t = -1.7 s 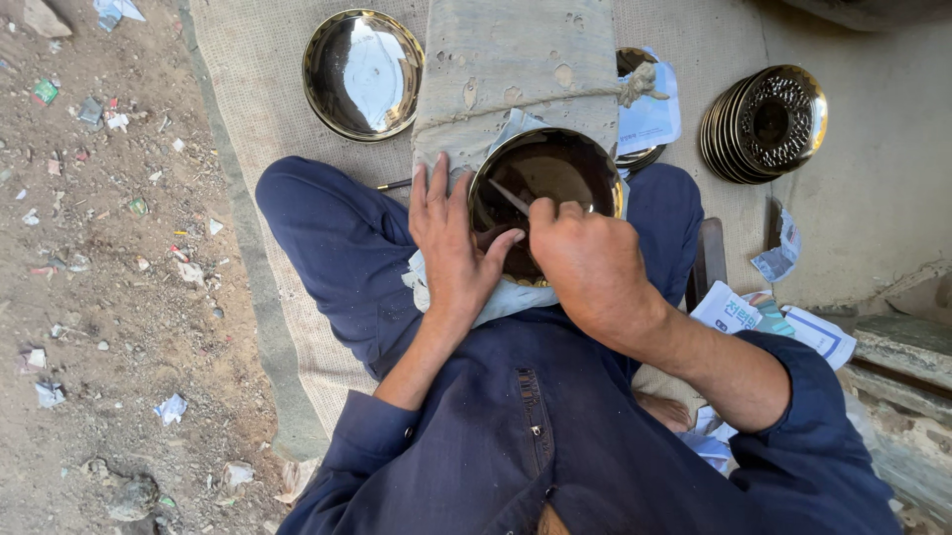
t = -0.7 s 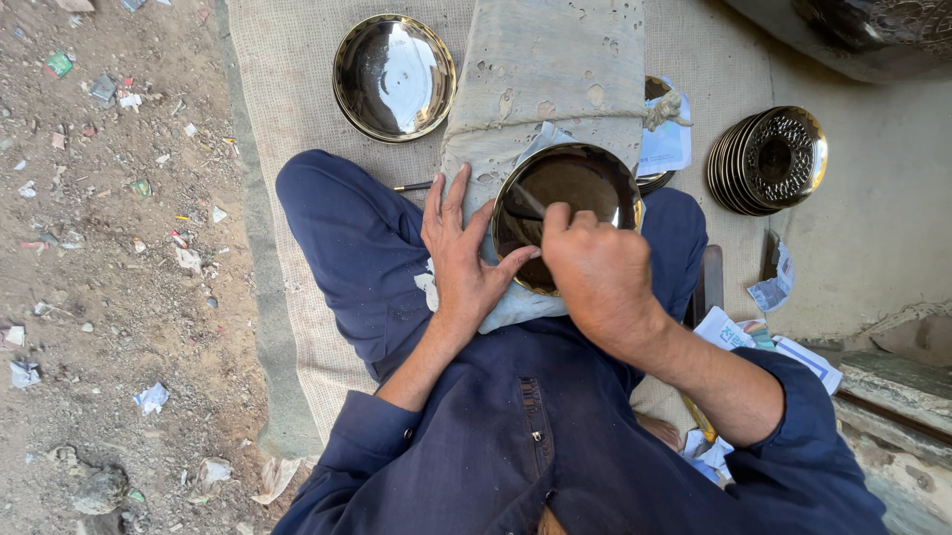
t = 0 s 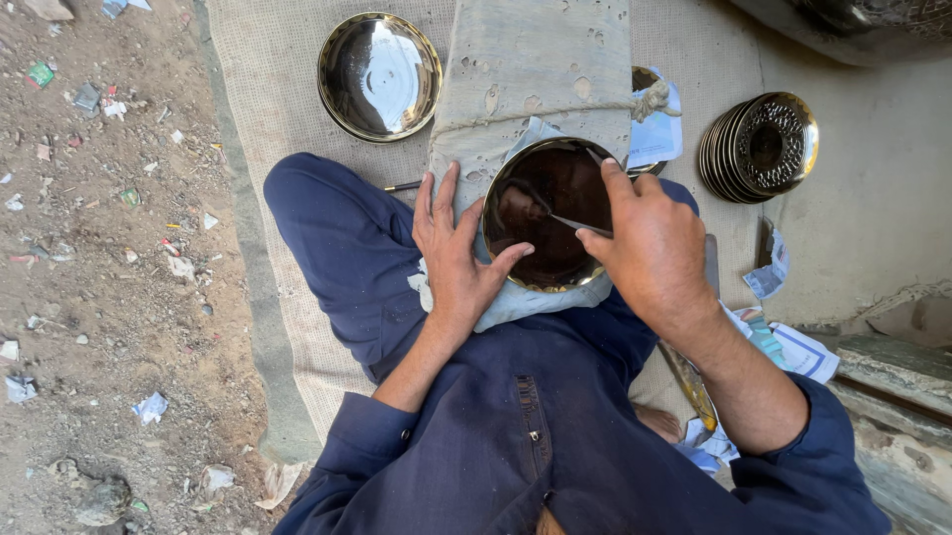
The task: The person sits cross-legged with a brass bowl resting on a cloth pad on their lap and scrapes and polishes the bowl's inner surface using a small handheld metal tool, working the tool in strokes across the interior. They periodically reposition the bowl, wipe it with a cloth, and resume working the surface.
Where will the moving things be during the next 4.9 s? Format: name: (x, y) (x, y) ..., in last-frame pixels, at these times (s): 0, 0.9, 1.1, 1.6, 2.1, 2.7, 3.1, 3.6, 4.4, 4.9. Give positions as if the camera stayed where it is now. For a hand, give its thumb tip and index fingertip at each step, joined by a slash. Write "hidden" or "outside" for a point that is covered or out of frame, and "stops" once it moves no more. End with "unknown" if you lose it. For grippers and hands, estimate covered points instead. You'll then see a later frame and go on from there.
metal divider tool: (586, 226) (555, 213) (520, 180) (521, 175) (580, 229) (514, 183) (522, 175) (584, 232) (581, 233) (561, 218)
left hand: (535, 251)/(487, 203) (534, 251)/(487, 201) (534, 251)/(487, 201) (533, 248)/(485, 198) (558, 227)/(493, 156) (539, 235)/(480, 177) (538, 232)/(479, 176) (553, 225)/(482, 163) (553, 225)/(484, 163) (548, 240)/(553, 218)
right hand: (582, 239)/(610, 160) (577, 230)/(559, 169) (581, 216)/(532, 170) (576, 213)/(533, 164) (580, 244)/(584, 173) (561, 209)/(530, 180) (568, 216)/(535, 168) (583, 250)/(587, 181) (583, 255)/(586, 187) (573, 204)/(513, 162)

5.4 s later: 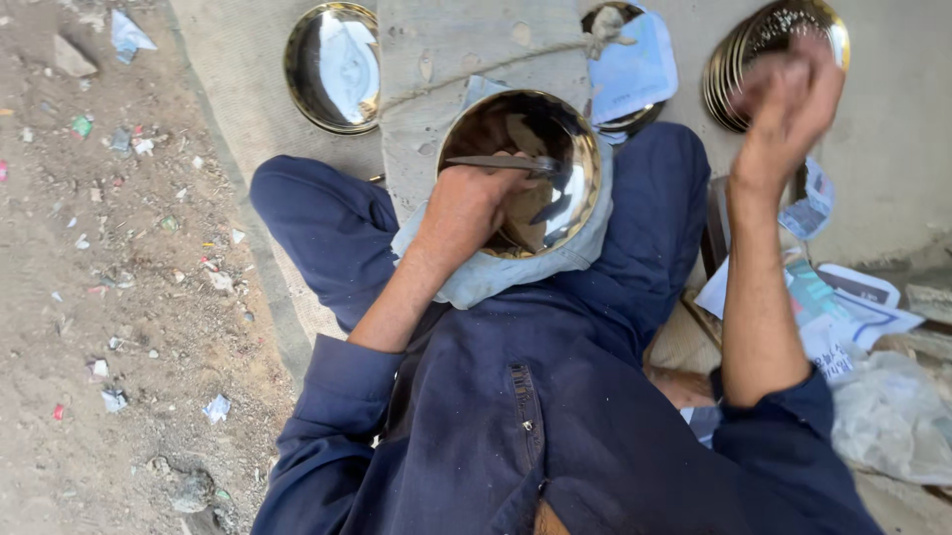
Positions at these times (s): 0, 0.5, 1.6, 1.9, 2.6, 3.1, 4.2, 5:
metal divider tool: (506, 162) (502, 161) (502, 160) (518, 161) (488, 132) (529, 169) (510, 175) (525, 179)
flat gray sharpening stone: (717, 220) (724, 204) (722, 211) (711, 212) (645, 218) stops
left hand: (505, 192)/(529, 172) (502, 191)/(528, 164) (512, 181)/(530, 159) (519, 183)/(534, 161) (445, 151)/(433, 145) (458, 141)/(444, 160) (464, 114)/(441, 123) (471, 123)/(451, 134)
right hand: (793, 70)/(793, 45) (715, 210)/(743, 210) (705, 216)/(735, 178) (671, 161)/(711, 114) (559, 154)/(479, 126) (544, 182)/(509, 100) (526, 178)/(486, 103) (540, 183)/(508, 108)

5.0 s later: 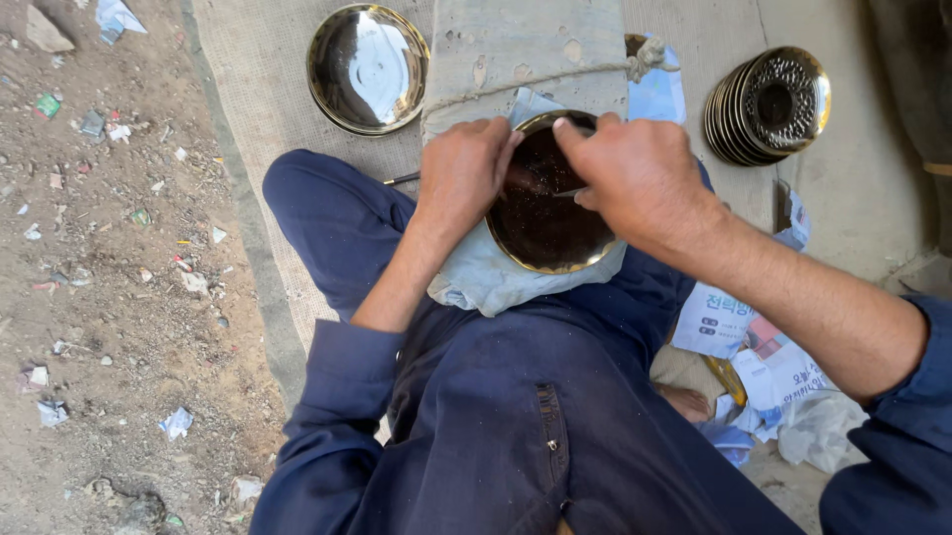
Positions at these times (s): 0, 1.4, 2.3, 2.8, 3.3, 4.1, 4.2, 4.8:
shallow brass bowl: (556, 193) (557, 196) (554, 199) (561, 201) (560, 202) (569, 202) (529, 195) (366, 63)
metal divider tool: (571, 192) (582, 194) (578, 198) (585, 200) (587, 203) (714, 226) (719, 243) (730, 262)
left hand: (518, 135)/(496, 143) (508, 150)/(486, 164) (499, 176)/(480, 191) (499, 180)/(479, 200) (525, 141)/(504, 150) (497, 195)/(475, 221) (438, 179)/(435, 204) (354, 99)/(364, 133)
right hand: (584, 197)/(561, 123) (582, 207)/(581, 127) (579, 211)/(575, 128) (582, 209)/(580, 131) (582, 210)/(588, 134) (678, 232)/(701, 215) (679, 240)/(704, 238) (701, 254)/(714, 262)

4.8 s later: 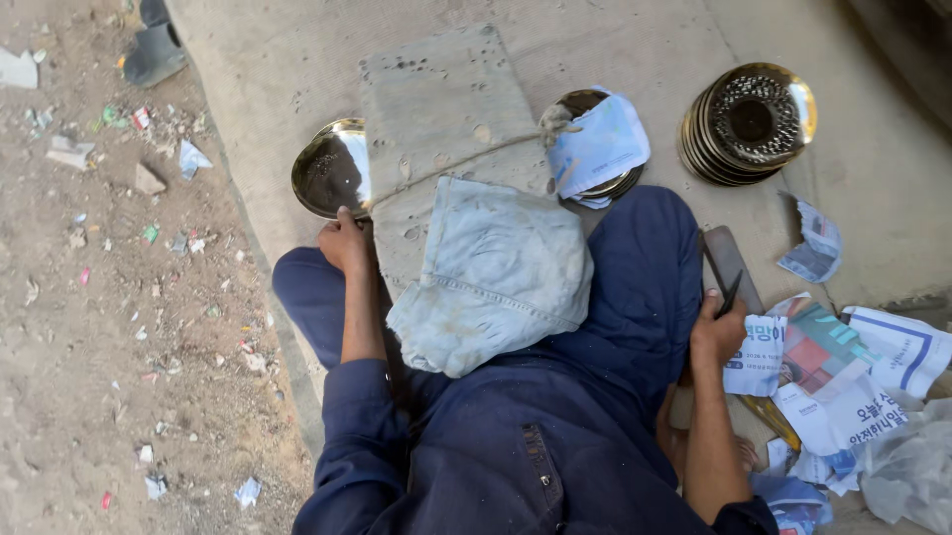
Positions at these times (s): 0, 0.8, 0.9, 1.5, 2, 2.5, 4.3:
shallow brass bowl: (595, 147) (595, 147) (595, 147) (595, 147) (595, 147) (600, 146) (657, 189)
pale blue printed paper sheet: (598, 146) (598, 146) (589, 146) (774, 239) (840, 376) stops
left hand: (341, 197)/(356, 222) (384, 244)/(379, 238) (388, 240)/(386, 229) (387, 242)/(382, 237) (351, 242)/(348, 242) (421, 288)/(394, 273) unknown
right hand: (713, 283)/(733, 289) (633, 139)/(651, 139) (619, 146)/(652, 141) (791, 278)/(792, 295) (726, 180)/(743, 173) (646, 140)/(652, 151) (728, 184)/(703, 201)

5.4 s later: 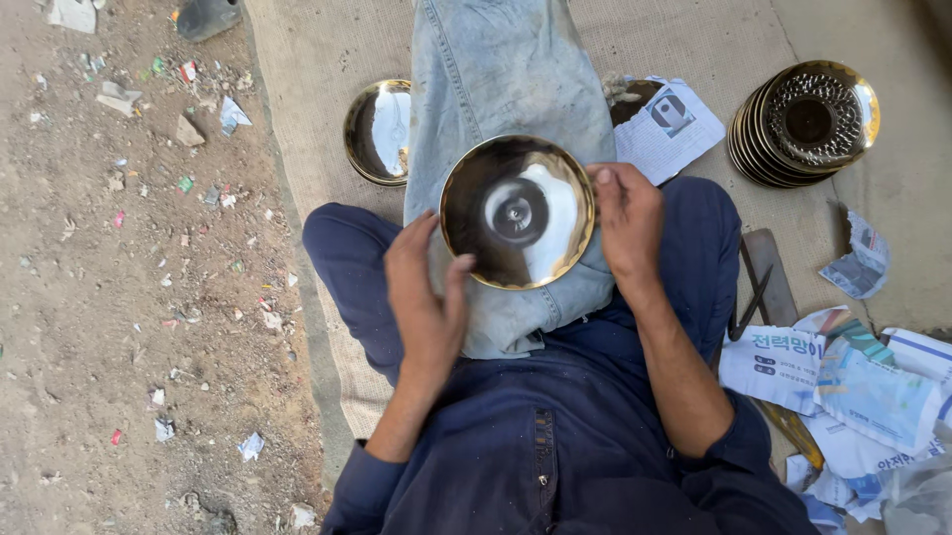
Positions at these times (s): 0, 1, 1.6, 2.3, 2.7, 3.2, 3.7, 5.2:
metal divider tool: (754, 294) (756, 287) (800, 260) (545, 235) (540, 231) (533, 214) (540, 216) (460, 207)
left hand: (465, 260)/(429, 221) (522, 260)/(449, 194) (509, 231)/(454, 161) (528, 235)/(457, 163) (528, 236)/(458, 163) (528, 232)/(461, 164) (529, 232)/(462, 164) (504, 262)/(441, 215)
right hand: (611, 173)/(600, 182) (750, 290)/(777, 299) (786, 273)/(820, 261) (554, 255)/(560, 179) (550, 252)/(566, 170) (543, 229)/(543, 150) (548, 233)/(564, 155) (512, 240)/(496, 209)

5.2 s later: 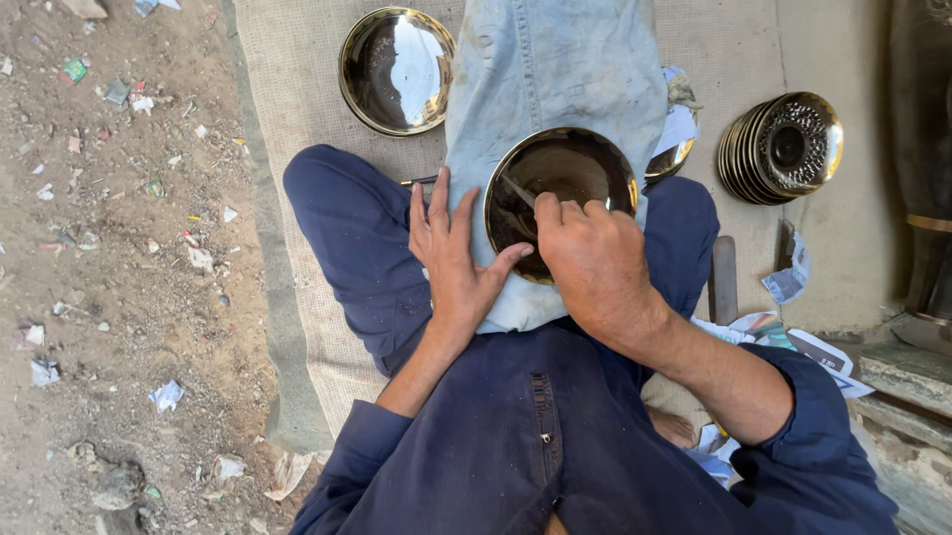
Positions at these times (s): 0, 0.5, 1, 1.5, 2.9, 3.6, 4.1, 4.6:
metal divider tool: (524, 195) (524, 180) (541, 191) (561, 214) (564, 205) (567, 211) (581, 219) (574, 215)
left hand: (534, 248)/(476, 189) (534, 254)/(487, 199) (542, 265)/(492, 193) (531, 291)/(488, 185) (531, 291)/(491, 185) (555, 231)/(495, 168) (563, 218)/(500, 156) (565, 219)/(505, 157)
right hand: (559, 232)/(552, 199) (561, 217)/(555, 199) (552, 222)/(557, 186) (589, 283)/(548, 262) (637, 245)/(640, 239) (581, 228)/(562, 163) (593, 243)/(582, 164) (590, 232)/(578, 159)

